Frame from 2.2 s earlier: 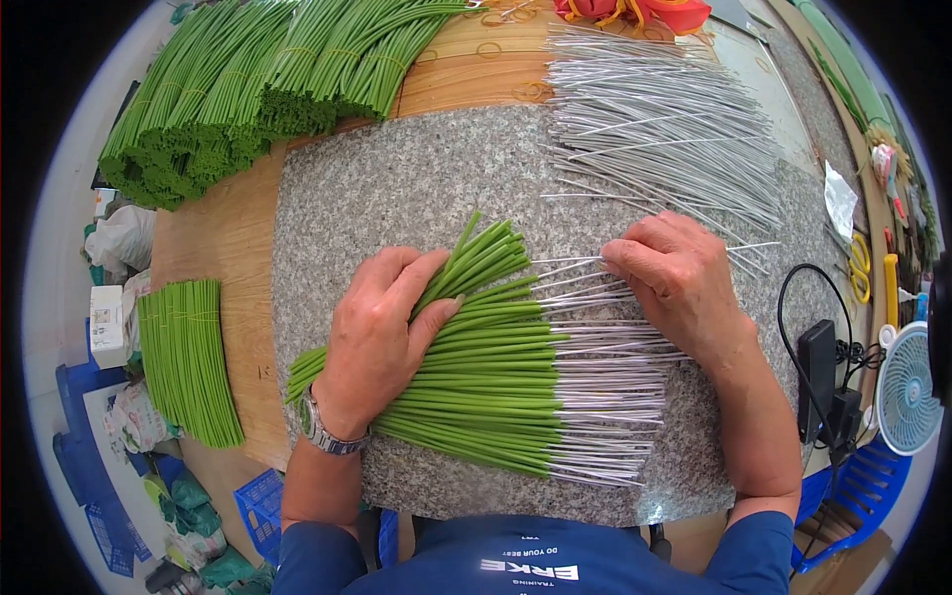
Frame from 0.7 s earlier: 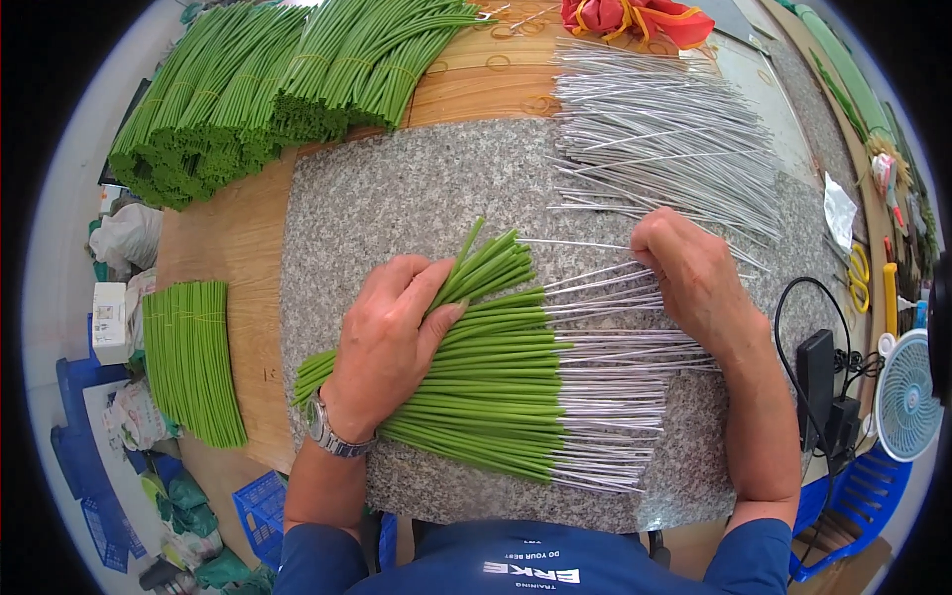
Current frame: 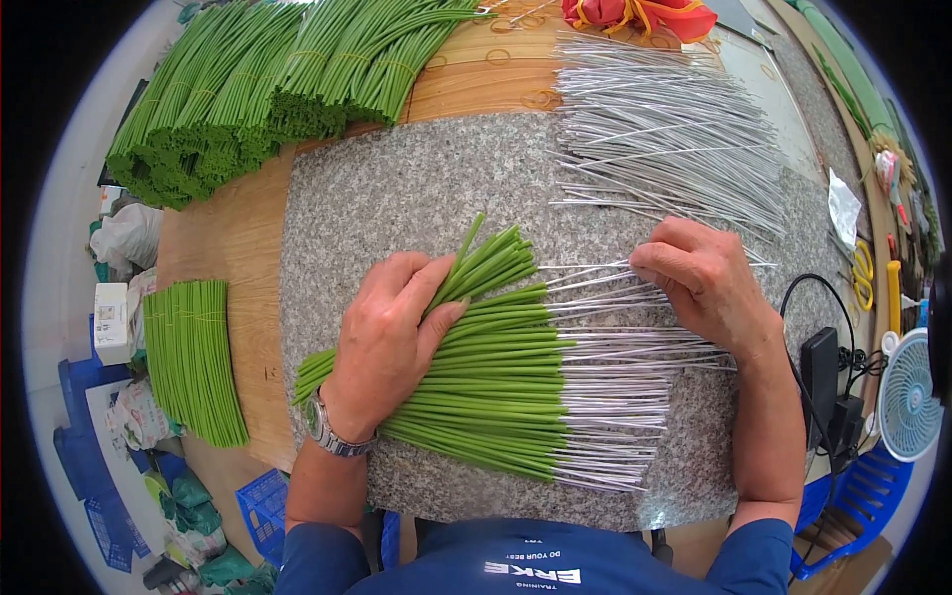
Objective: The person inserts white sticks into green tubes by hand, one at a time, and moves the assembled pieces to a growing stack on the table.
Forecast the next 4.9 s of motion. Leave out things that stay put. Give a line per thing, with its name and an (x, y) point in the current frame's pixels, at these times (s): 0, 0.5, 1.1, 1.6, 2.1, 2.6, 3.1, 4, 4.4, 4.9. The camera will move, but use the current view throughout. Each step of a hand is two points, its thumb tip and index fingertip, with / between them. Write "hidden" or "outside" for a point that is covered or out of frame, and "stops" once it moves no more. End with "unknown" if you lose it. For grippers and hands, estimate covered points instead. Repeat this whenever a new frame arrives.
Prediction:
white stick: (654, 265) (637, 279) (623, 278) hidden hidden hidden hidden hidden hidden hidden
white stick: hidden hidden hidden (657, 217) (661, 217) (653, 259) (651, 260) (610, 289) (651, 267) (648, 269)
right hand: (654, 272)/(642, 264) (594, 312)/(576, 299) (663, 204)/(671, 198) (657, 210)/(659, 207) (644, 215)/(653, 210) (646, 265)/(644, 257) (638, 268)/(638, 261) (605, 302)/(598, 294) (644, 281)/(632, 268) (639, 280)/(630, 273)

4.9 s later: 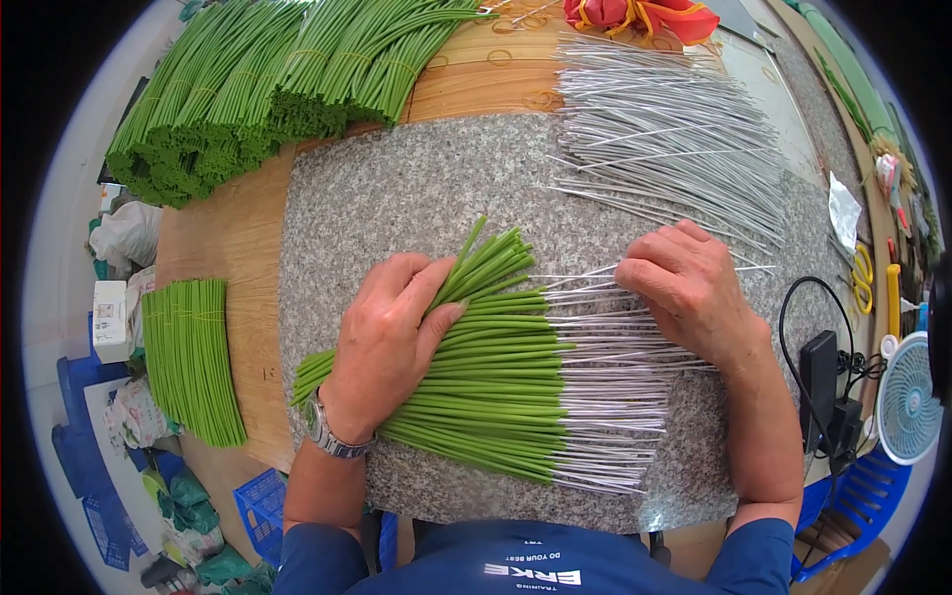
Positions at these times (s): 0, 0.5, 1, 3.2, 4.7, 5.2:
white stick: (649, 272) (628, 275) hidden hidden hidden hidden
white stick: hidden hidden (662, 221) (642, 283) hidden hidden
white stick: hidden hidden hidden hidden (659, 274) (625, 269)
right hand: (639, 282)/(631, 276) (567, 327)/(554, 314) (646, 223)/(654, 213) (627, 298)/(624, 292) (633, 282)/(622, 278) (546, 317)/(536, 300)

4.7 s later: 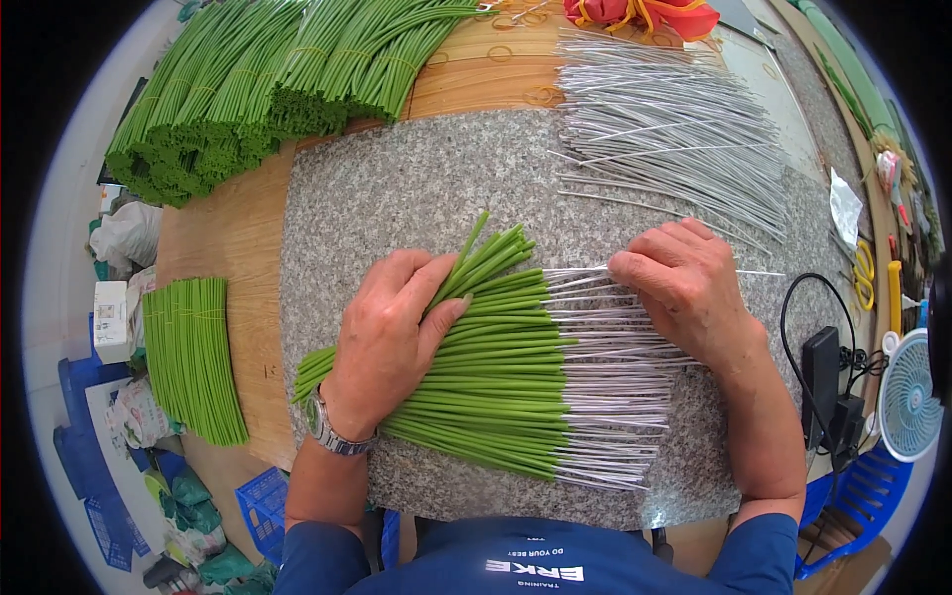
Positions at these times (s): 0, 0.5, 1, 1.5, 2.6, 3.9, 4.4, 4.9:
bunch of green tubes: (466, 272) (466, 271) (464, 272) (462, 269) hidden (456, 266) (456, 272) (444, 263)
white stick: (660, 269) (627, 264) hidden hidden hidden hidden hidden hidden
white stick: (669, 208) (669, 208) (662, 217) (652, 251) (653, 251) hidden hidden hidden
right hand: (635, 277)/(623, 273) (547, 312)/(538, 295) (636, 214)/(647, 211) (627, 252)/(622, 246) (620, 255)/(614, 250) (660, 195)/(664, 189) (663, 207)/(658, 201) (660, 215)/(645, 199)

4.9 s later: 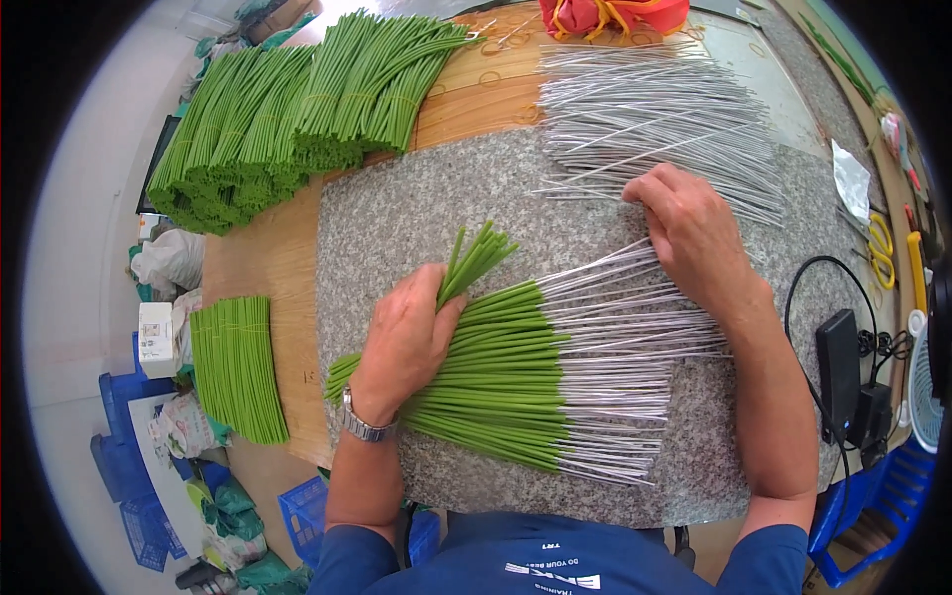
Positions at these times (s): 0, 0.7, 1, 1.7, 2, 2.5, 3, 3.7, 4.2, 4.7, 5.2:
white stick: (657, 205) (632, 231) (634, 231) (635, 233) (635, 242) hidden hidden hidden hidden hidden hidden
white stick: hidden hidden hidden hidden hidden hidden (626, 192) (646, 224) (636, 236) hidden hidden
right hand: (655, 212)/(637, 199) (641, 236)/(614, 224) (644, 239)/(611, 227) (639, 240)/(613, 232) (620, 257)/(597, 249) (616, 212)/(593, 192) (632, 197)/(617, 190) (630, 236)/(606, 226) (566, 281)/(542, 262) (606, 189)/(594, 163) (610, 137)/(610, 134)

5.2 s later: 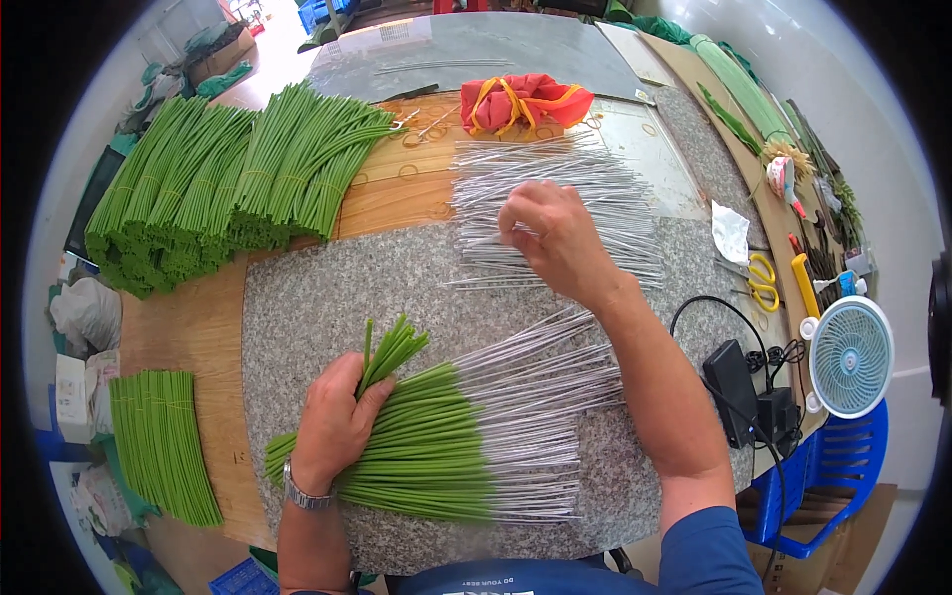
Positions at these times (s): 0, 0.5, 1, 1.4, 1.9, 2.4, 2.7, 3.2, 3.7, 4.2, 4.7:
white stick: (547, 226) (544, 279) (538, 330) (534, 327) (526, 326) (506, 349) (490, 328) hidden hidden hidden hidden
white stick: hidden hidden hidden hidden hidden hidden hidden (549, 290) (523, 320) (524, 326) (531, 331)
right hand: (507, 232)/(508, 230) (508, 282)/(508, 277) (494, 337)/(489, 334) (483, 339)/(480, 331) (480, 355)/(466, 350) (449, 393)/(439, 384) (505, 318)/(508, 304) (538, 289)/(540, 289) (525, 325)/(508, 318) (522, 336)/(505, 329) (519, 342)/(503, 339)

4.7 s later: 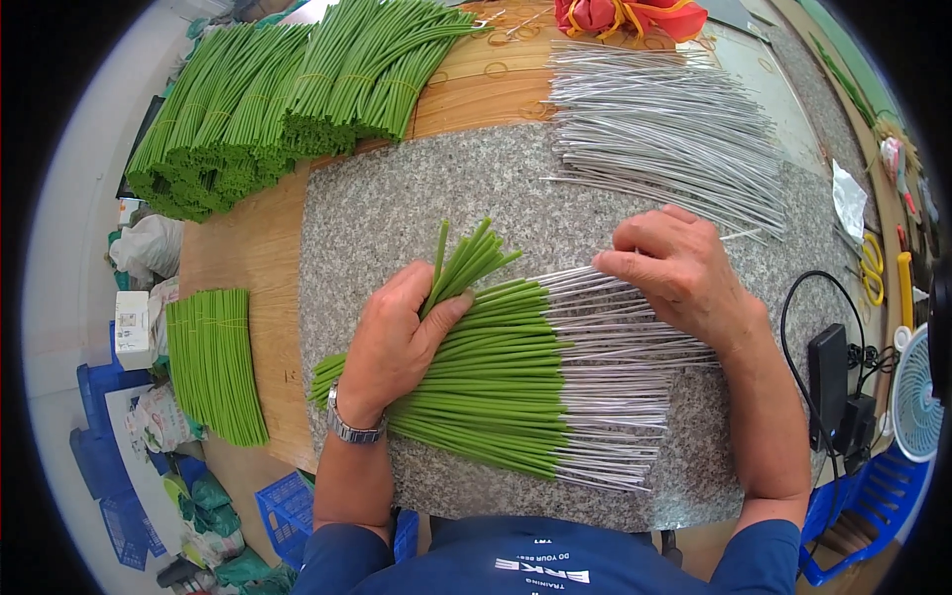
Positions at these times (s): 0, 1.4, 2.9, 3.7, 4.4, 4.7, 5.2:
white stick: hidden (659, 214) (618, 258) hidden hidden hidden hidden
white stick: hidden hidden hidden (655, 192) (626, 245) (630, 244) (628, 252)
right hand: (627, 269)/(610, 262) (660, 213)/(657, 209) (568, 302)/(570, 297) (666, 201)/(667, 196) (644, 248)/(595, 235) (646, 250)/(598, 236) (645, 257)/(599, 243)

